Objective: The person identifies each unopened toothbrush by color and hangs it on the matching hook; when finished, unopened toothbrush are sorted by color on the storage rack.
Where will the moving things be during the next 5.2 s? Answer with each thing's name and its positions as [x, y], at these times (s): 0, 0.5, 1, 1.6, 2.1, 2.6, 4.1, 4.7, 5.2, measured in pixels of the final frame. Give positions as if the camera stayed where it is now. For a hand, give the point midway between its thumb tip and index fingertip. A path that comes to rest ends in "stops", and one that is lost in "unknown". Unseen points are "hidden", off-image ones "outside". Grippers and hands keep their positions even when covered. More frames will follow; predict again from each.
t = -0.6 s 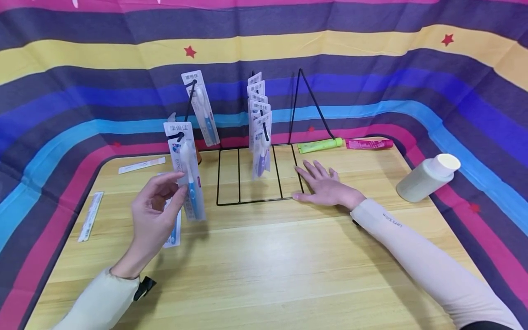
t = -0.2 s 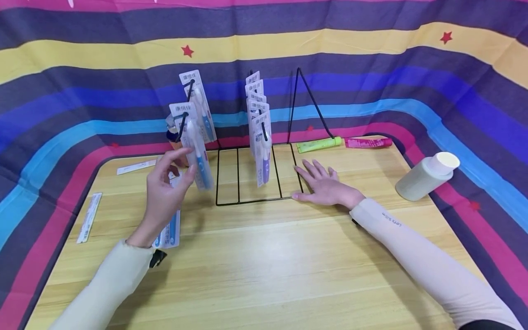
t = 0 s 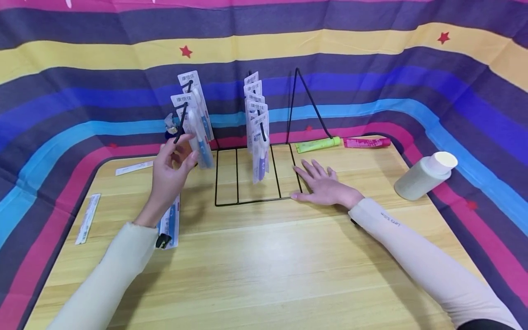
packaged blue toothbrush: [194, 131] [197, 120] stops
packaged blue toothbrush: [161, 222] [161, 222] [161, 222] [161, 222] [150, 214] [137, 209] [170, 179] [185, 179] [193, 147]
left hand: [190, 144] [192, 131] [169, 149] [150, 194] [143, 207] [131, 207] [169, 199] [182, 198] [187, 167]

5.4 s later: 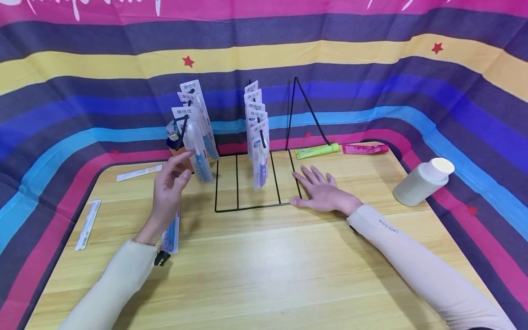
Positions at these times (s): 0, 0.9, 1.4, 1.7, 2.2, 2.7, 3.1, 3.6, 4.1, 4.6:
packaged blue toothbrush: [172, 226] [172, 226] [170, 219] [169, 220] [161, 221] [143, 187] [146, 189] [168, 191] [175, 171] [175, 150]
left hand: [186, 162] [164, 181] [167, 205] [169, 209] [160, 211] [147, 191] [158, 200] [176, 200] [184, 182] [186, 164]

